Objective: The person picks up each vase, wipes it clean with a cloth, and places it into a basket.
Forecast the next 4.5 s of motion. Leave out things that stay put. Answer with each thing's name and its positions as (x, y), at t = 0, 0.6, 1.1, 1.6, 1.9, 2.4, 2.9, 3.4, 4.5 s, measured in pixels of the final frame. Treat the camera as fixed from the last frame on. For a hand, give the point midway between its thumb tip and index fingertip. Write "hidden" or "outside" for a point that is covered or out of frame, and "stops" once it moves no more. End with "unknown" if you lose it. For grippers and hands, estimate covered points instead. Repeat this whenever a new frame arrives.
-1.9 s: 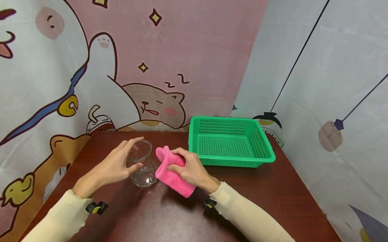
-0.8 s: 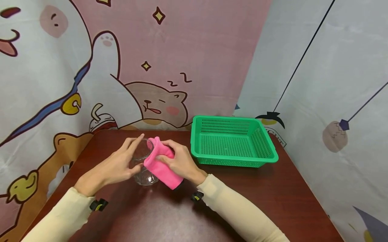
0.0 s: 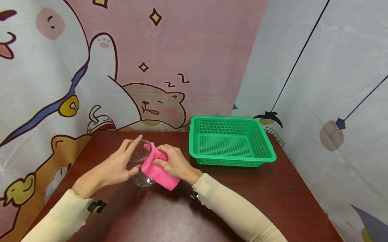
pink cloth: (159, 169) (163, 174) (167, 177) (167, 178) (167, 178) (167, 177) (164, 175) (160, 169) (159, 166)
right hand: (157, 157) (158, 164) (162, 168) (163, 169) (162, 169) (161, 167) (159, 162) (157, 157) (158, 153)

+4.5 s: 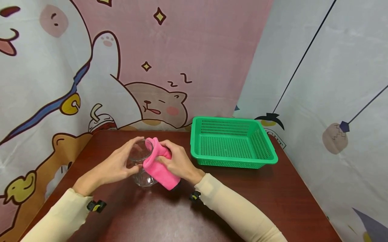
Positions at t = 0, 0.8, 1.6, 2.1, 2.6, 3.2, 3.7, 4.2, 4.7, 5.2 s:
pink cloth: (160, 166) (163, 173) (168, 179) (168, 179) (166, 176) (162, 171) (160, 168) (160, 163) (159, 164) (158, 166)
right hand: (160, 152) (160, 163) (165, 171) (166, 170) (162, 166) (159, 159) (159, 155) (160, 151) (159, 153) (159, 155)

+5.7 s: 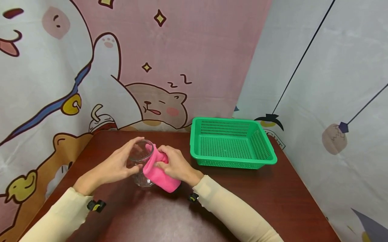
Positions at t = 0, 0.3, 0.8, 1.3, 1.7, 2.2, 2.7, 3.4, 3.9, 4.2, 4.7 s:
pink cloth: (160, 171) (163, 173) (167, 177) (168, 179) (167, 179) (166, 177) (161, 171) (159, 164) stops
right hand: (159, 160) (160, 163) (163, 168) (165, 171) (164, 170) (162, 167) (160, 159) (160, 151) (156, 151) stops

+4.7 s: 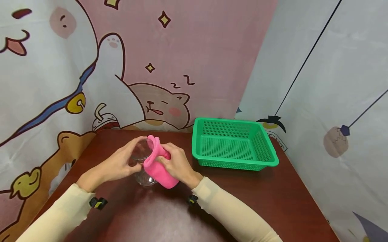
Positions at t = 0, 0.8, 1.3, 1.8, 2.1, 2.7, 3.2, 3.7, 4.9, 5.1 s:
pink cloth: (159, 164) (167, 177) (168, 180) (167, 180) (166, 178) (160, 171) (159, 167) (162, 163) (170, 158) (174, 156)
right hand: (159, 153) (164, 173) (167, 178) (166, 176) (163, 171) (159, 163) (160, 156) (163, 151) (175, 149) (178, 147)

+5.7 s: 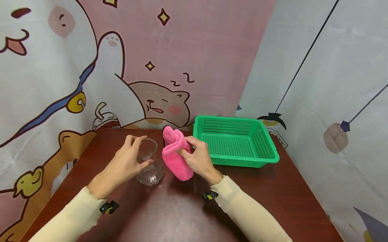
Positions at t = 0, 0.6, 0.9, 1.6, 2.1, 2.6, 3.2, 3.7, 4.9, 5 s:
pink cloth: (176, 155) (174, 159) (168, 163) (160, 162) (158, 164) (161, 168) (169, 176) (171, 178) (167, 172) (167, 171)
right hand: (181, 145) (177, 151) (168, 154) (160, 153) (156, 157) (158, 165) (164, 169) (168, 176) (165, 165) (164, 164)

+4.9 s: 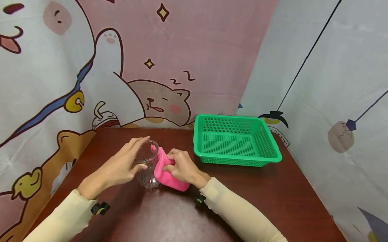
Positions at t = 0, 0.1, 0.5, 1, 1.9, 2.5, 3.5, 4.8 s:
pink cloth: (168, 172) (167, 171) (165, 165) (164, 161) (163, 168) (171, 177) (173, 179) (165, 162)
right hand: (166, 166) (164, 165) (163, 160) (163, 155) (162, 163) (168, 174) (172, 177) (164, 156)

